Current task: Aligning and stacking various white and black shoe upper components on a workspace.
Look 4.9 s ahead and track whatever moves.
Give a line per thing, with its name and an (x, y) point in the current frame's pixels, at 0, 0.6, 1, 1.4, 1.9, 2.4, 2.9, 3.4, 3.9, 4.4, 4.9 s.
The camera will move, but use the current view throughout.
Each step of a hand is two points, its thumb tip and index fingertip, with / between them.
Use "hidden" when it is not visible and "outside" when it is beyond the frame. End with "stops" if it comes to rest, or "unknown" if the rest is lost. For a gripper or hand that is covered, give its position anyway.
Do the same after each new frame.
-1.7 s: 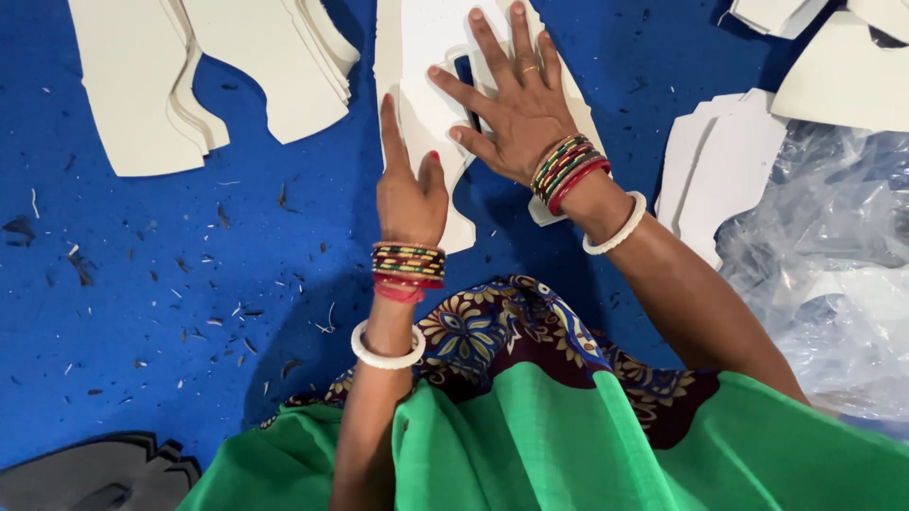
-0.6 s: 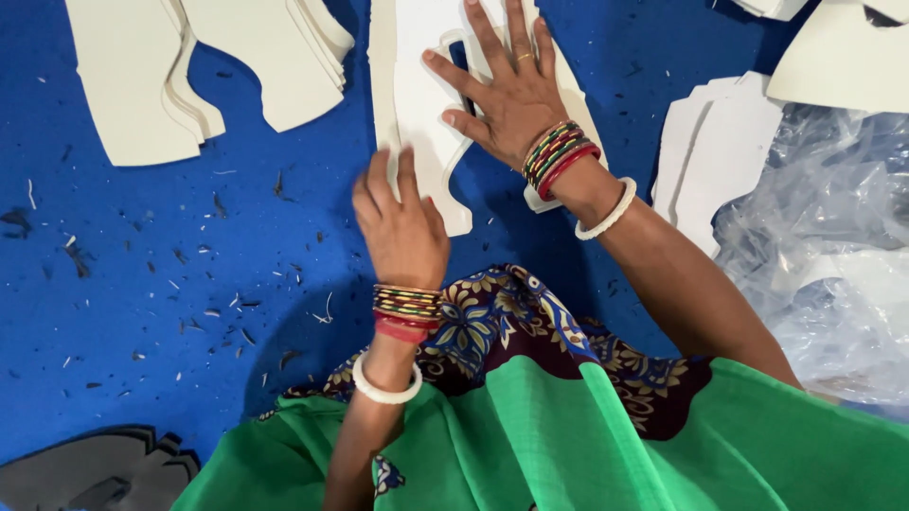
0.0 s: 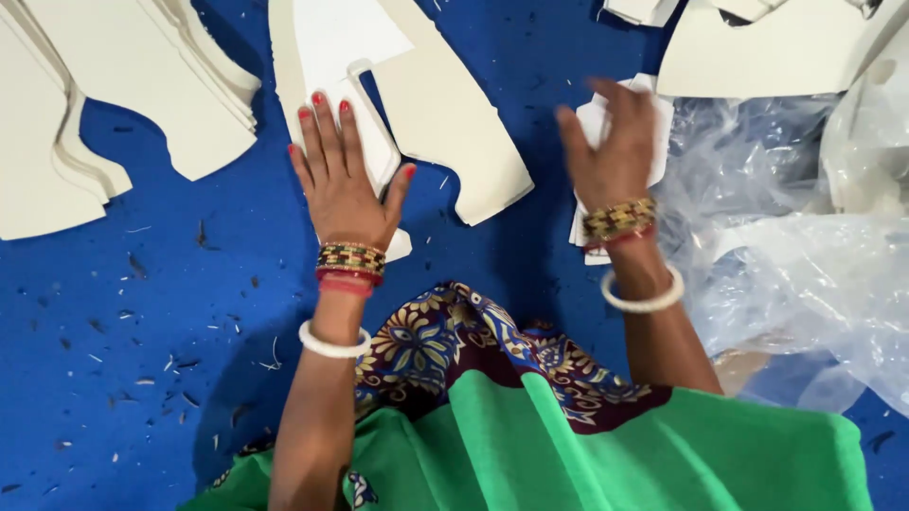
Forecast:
white side lining piece: (646, 135) (668, 165) (617, 170) (791, 104) (439, 129) (400, 123) (379, 124) (369, 128) (372, 123) (394, 149) (378, 159)
left hand: (407, 163)/(334, 99) (391, 195)/(295, 106) (538, 238)/(542, 178) (603, 278)/(599, 218) (371, 178)/(374, 152) (334, 136)/(359, 68) (335, 139)/(364, 67) (353, 127)/(366, 70) (401, 149)/(365, 72) stops
right hand: (562, 117)/(594, 86) (700, 156)/(699, 147) (627, 158)/(633, 151) (826, 108)/(818, 75) (466, 115)/(467, 81) (437, 114)/(445, 76) (431, 115)/(442, 74) (429, 112)/(442, 70) (430, 150)/(452, 69) (483, 222)/(480, 207) (482, 217)/(480, 203)

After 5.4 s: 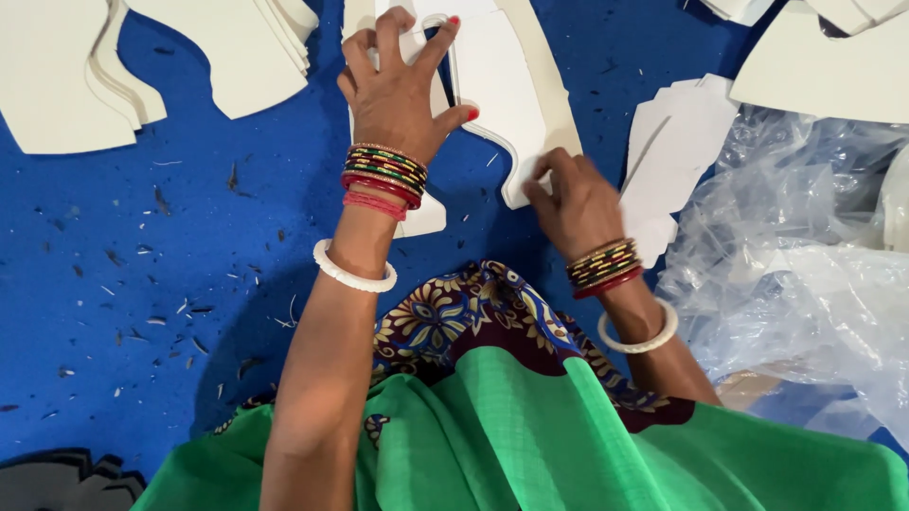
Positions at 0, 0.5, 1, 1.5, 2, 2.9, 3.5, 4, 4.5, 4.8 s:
cream shoe upper with white toe patch: (57, 43) (57, 43) outside outside (454, 83) (473, 80) (442, 93) stops
white side lining piece: hidden hidden hidden hidden (706, 152) (708, 163) (715, 204) (787, 171) (596, 123) (512, 98)
left hand: (471, 113)/(453, 27) (424, 84)/(417, 22) (131, 73)/outside (150, 124)/(101, 99) (374, 161)/(335, 127) (420, 182)/(364, 132) (507, 207)/(504, 163) (631, 280)/(643, 225) (564, 253)/(575, 232) (412, 92)/(434, 51)
right hand: (531, 188)/(546, 169) (479, 139)/(497, 58) (484, 114)/(500, 20) (524, 75)/(522, 15) (564, 139)/(569, 90) (640, 191)/(728, 154) (727, 204)/(730, 177) (844, 186)/(836, 172) (613, 135)/(624, 89) (525, 104)/(540, 61)

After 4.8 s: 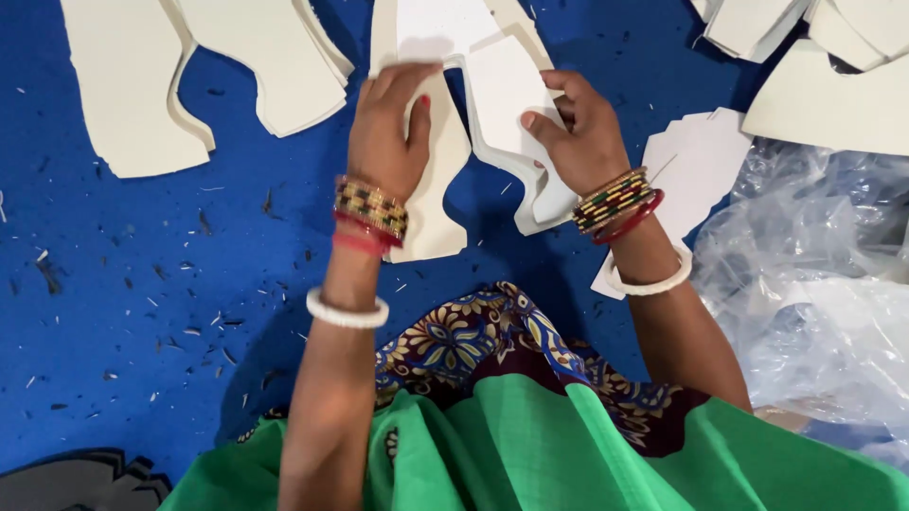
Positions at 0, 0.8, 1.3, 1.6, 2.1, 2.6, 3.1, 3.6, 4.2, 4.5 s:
white side lining piece: (511, 111) (505, 100) (503, 101) (501, 101) (500, 99) (494, 101) (505, 107) (508, 114) (521, 97) (521, 97)
left hand: (417, 107)/(437, 69) (418, 106)/(465, 50) (425, 108)/(464, 50) (426, 107)/(464, 49) (426, 113)/(464, 47) (457, 112)/(465, 58) (474, 121)/(465, 55) (476, 123)/(466, 56) (475, 123)/(472, 55) (459, 113)/(478, 64)
right hand: (526, 118)/(540, 78) (521, 115)/(538, 66) (520, 112)/(538, 62) (521, 110)/(539, 61) (519, 109)/(535, 64) (515, 102)/(526, 57) (534, 183)/(542, 103) (544, 198)/(549, 169) (480, 195)/(517, 114) (490, 133)/(523, 48)

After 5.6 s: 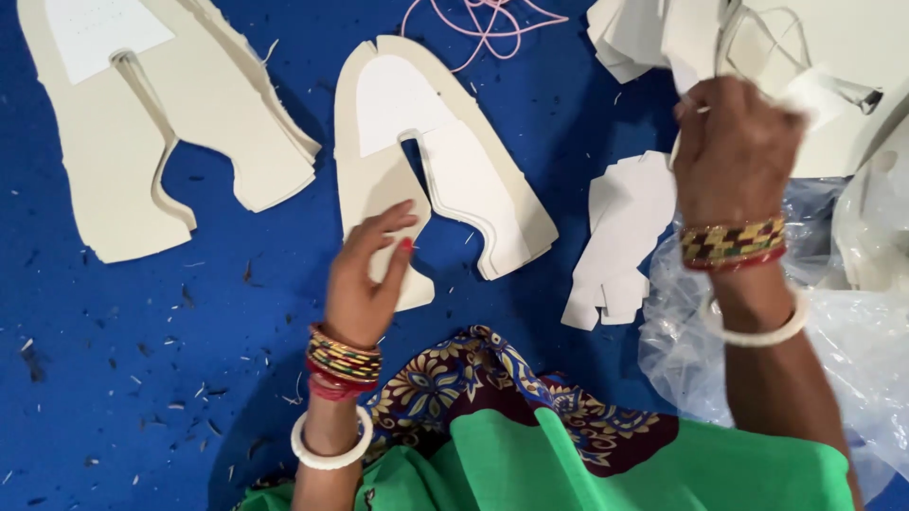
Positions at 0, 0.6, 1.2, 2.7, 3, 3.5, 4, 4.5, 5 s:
white side lining piece: (692, 50) (567, 125) (424, 207) (393, 207) (390, 207) (387, 207) (389, 210) (387, 208) (399, 217)
stack of white lining pieces: (632, 31) (613, 41) (568, 115) stops
left hand: (408, 243)/(412, 208) (487, 271)/(487, 227) (416, 244)/(409, 213) (393, 213)/(367, 174) (395, 210)/(369, 171) (399, 290)/(389, 256) (398, 291)/(389, 262) (396, 284)/(374, 256) (416, 238)/(358, 178)
right hand: (697, 107)/(699, 110) (567, 107)/(580, 93) (464, 212)/(455, 169) (419, 148)/(395, 109) (406, 184)/(379, 145) (408, 177)/(382, 137) (407, 179)/(382, 140) (406, 178)/(380, 139) (396, 194)/(368, 143)

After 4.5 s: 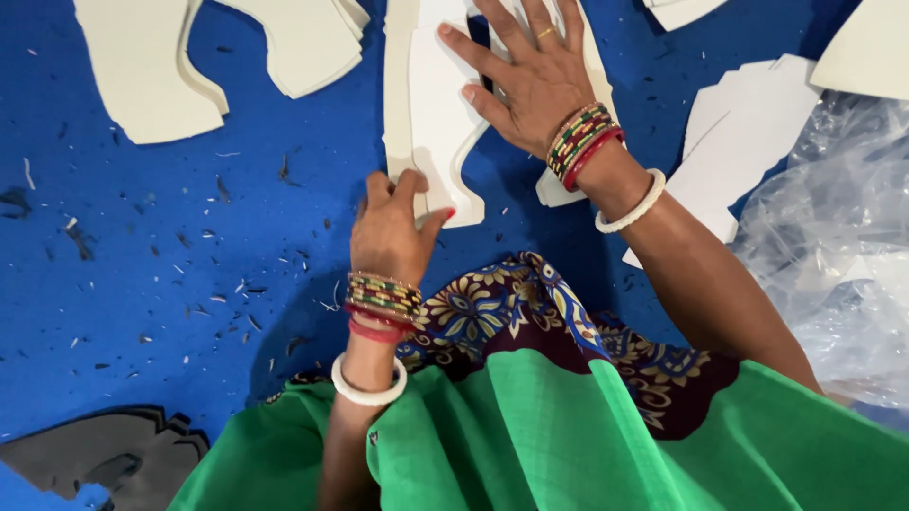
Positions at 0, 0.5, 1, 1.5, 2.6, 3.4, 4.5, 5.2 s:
cream shoe upper with perforated toe patch: (139, 35) (139, 35) outside outside (566, 105) (496, 87) (458, 81) (472, 77)
cream shoe upper with white toe patch: hidden hidden hidden outside (185, 81) stops
white side lining piece: (741, 139) (741, 139) (741, 139) (741, 139) (741, 139) (724, 146) (529, 116) (558, 106)
left hand: (443, 207)/(423, 174) (470, 155)/(413, 77) (195, 43)/(80, 11) (108, 19)/outside (284, 173)/(256, 129) (467, 178)/(372, 110) (520, 187)/(513, 152) (467, 164)/(379, 109)
right hand: (468, 83)/(443, 31) (454, 102)/(429, 34) (491, 55)/(457, 39) (528, 17)/outside (620, 44)/(504, 49) (694, 131)/(722, 87) (571, 166)/(571, 121) (577, 114)/(586, 83)

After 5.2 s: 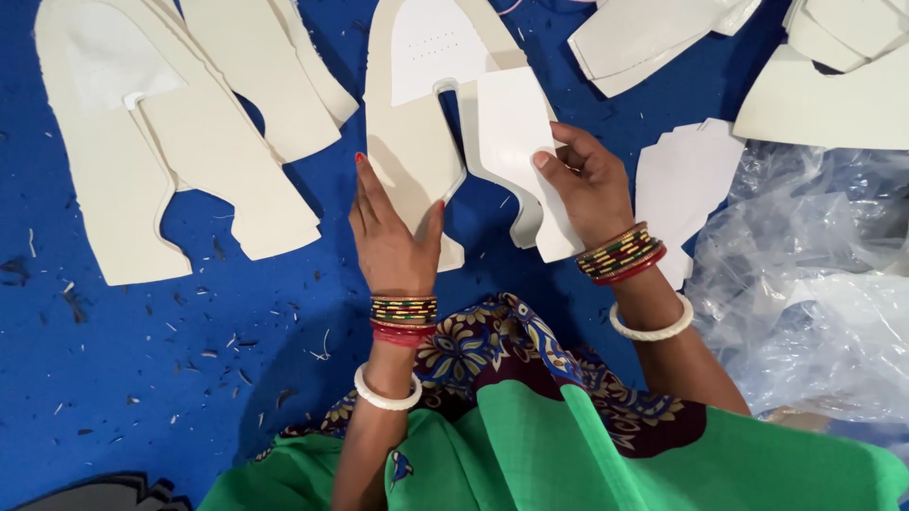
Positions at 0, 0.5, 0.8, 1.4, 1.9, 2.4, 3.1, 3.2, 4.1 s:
white side lining piece: (520, 149) (505, 150) (500, 146) (495, 146) (492, 143) (494, 146) (488, 153) (489, 151) (483, 148)
left hand: (441, 206)/(355, 160) (417, 140)/(425, 98) (415, 138)/(447, 82) (407, 138)/(451, 83) (425, 134)/(454, 80) (471, 148)/(449, 79) (465, 154)/(443, 87) (465, 154)/(443, 87) (456, 161)/(451, 96)
right hand: (538, 157)/(543, 129) (526, 160)/(531, 133) (522, 155)/(528, 127) (519, 155)/(527, 126) (518, 154)/(530, 121) (517, 203)/(542, 120) (527, 234)/(521, 211) (527, 233)/(523, 211) (469, 186)/(480, 117)

